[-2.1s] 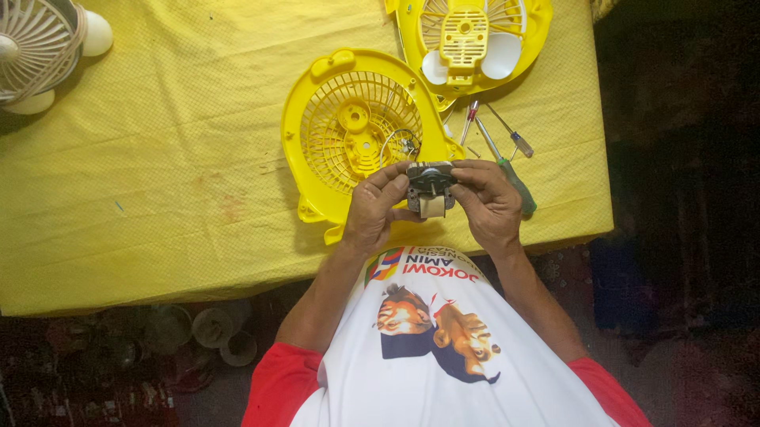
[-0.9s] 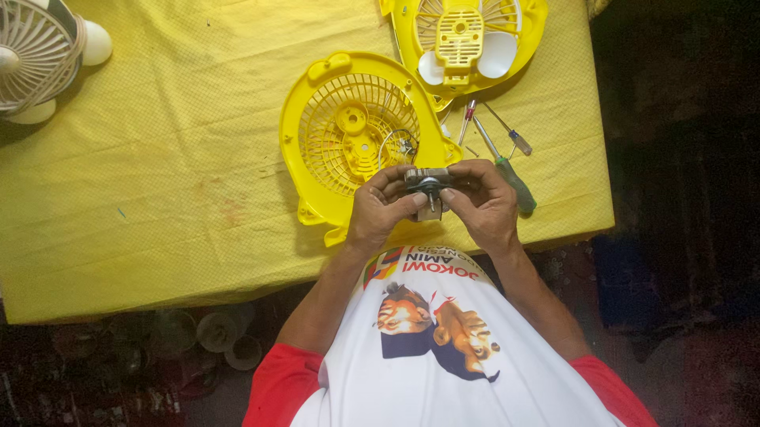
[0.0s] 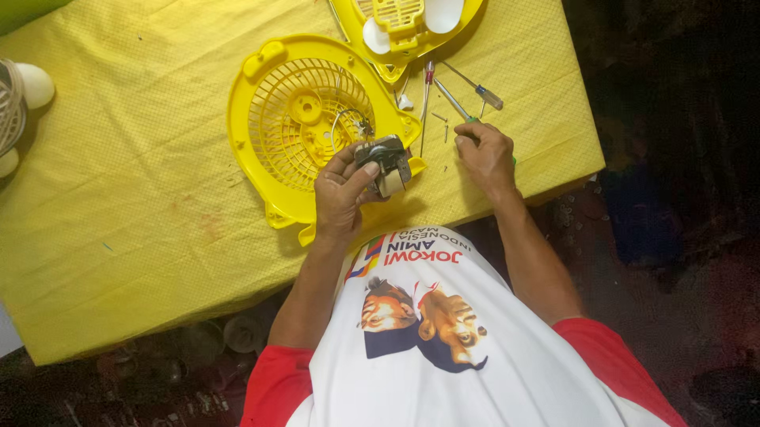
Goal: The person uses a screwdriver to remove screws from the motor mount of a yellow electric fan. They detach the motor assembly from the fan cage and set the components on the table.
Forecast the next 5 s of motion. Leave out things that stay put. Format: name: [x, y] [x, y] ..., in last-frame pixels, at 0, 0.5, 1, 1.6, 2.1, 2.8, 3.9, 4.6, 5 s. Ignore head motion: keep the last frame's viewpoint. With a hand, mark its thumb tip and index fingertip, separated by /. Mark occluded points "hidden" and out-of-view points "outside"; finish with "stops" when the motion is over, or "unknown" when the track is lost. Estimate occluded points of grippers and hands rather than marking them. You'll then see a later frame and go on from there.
small metal fan motor: [385, 164] [386, 165] [381, 164] [367, 160] [370, 153] [403, 149] [416, 140] [403, 139] [396, 140]
long silver screw: [446, 133] hidden hidden [425, 138] [407, 145] [427, 140] hidden hidden hidden
left hand: [372, 168]/[365, 145] [374, 170]/[368, 145] [367, 168]/[367, 146] [356, 164]/[355, 144] [358, 156]/[357, 135] [392, 153]/[391, 133] [404, 146]/[395, 120] [392, 143]/[386, 122] [385, 142]/[378, 122]
right hand: [462, 140]/[461, 132] [446, 134]/[453, 124] [449, 133]/[452, 133] [432, 133]/[430, 129] [418, 149]/[419, 136] [435, 151]/[438, 143] [441, 135]/[432, 108] [487, 109]/[479, 100] [471, 115]/[469, 108]

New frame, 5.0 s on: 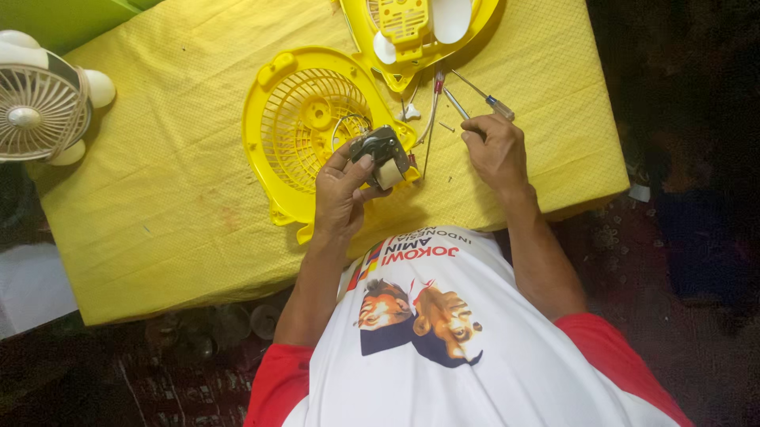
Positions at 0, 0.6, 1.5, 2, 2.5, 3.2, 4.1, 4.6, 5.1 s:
small metal fan motor: [381, 157] [386, 159] [396, 147] [400, 147] [395, 150] [389, 156] [396, 158] [404, 156] [402, 153]
long silver screw: [448, 127] [448, 127] [449, 124] [441, 136] [410, 139] hidden hidden hidden hidden
left hand: [368, 159]/[366, 140] [373, 165]/[373, 142] [385, 156]/[378, 127] [389, 154]/[386, 128] [395, 155]/[389, 131] [394, 160]/[390, 131] [387, 163]/[393, 135] [391, 165]/[393, 132] [383, 163]/[387, 129]
right hand: [467, 133]/[465, 126] [450, 132]/[454, 128] [457, 127]/[456, 120] [446, 139]/[447, 128] [413, 153]/[415, 144] [399, 162]/[399, 150] [400, 162]/[395, 150] [401, 155]/[399, 137] [423, 145]/[414, 129]

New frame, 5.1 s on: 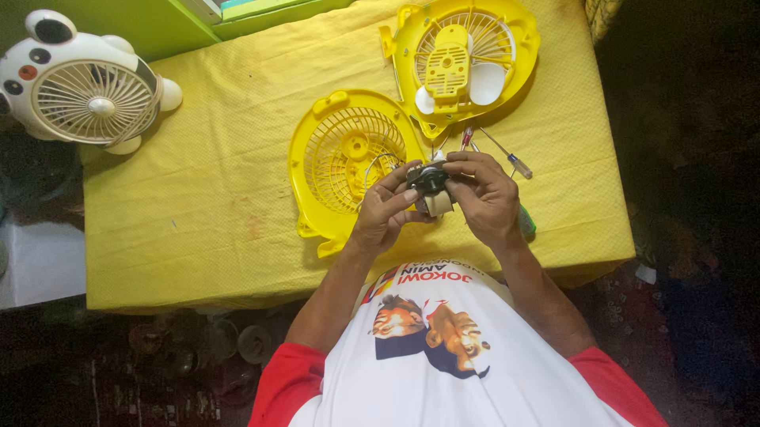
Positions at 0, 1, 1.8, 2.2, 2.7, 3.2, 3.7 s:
small metal fan motor: [431, 187] [425, 182] [410, 176] [375, 162] stops
green-handled screwdriver: [518, 213] [500, 189] [488, 188] [446, 201] [437, 206] [431, 206] [430, 205]
left hand: [413, 193]/[420, 166] [415, 185]/[413, 161] [397, 180]/[397, 154] [374, 171]/[358, 143] [376, 177]/[359, 147] [376, 179]/[358, 152] [379, 179]/[362, 152]
right hand: [451, 183]/[445, 168] [496, 209]/[504, 189] [496, 206]/[485, 189] [452, 230]/[453, 192] [451, 235]/[456, 195] [452, 234]/[453, 202] [451, 233]/[452, 202]

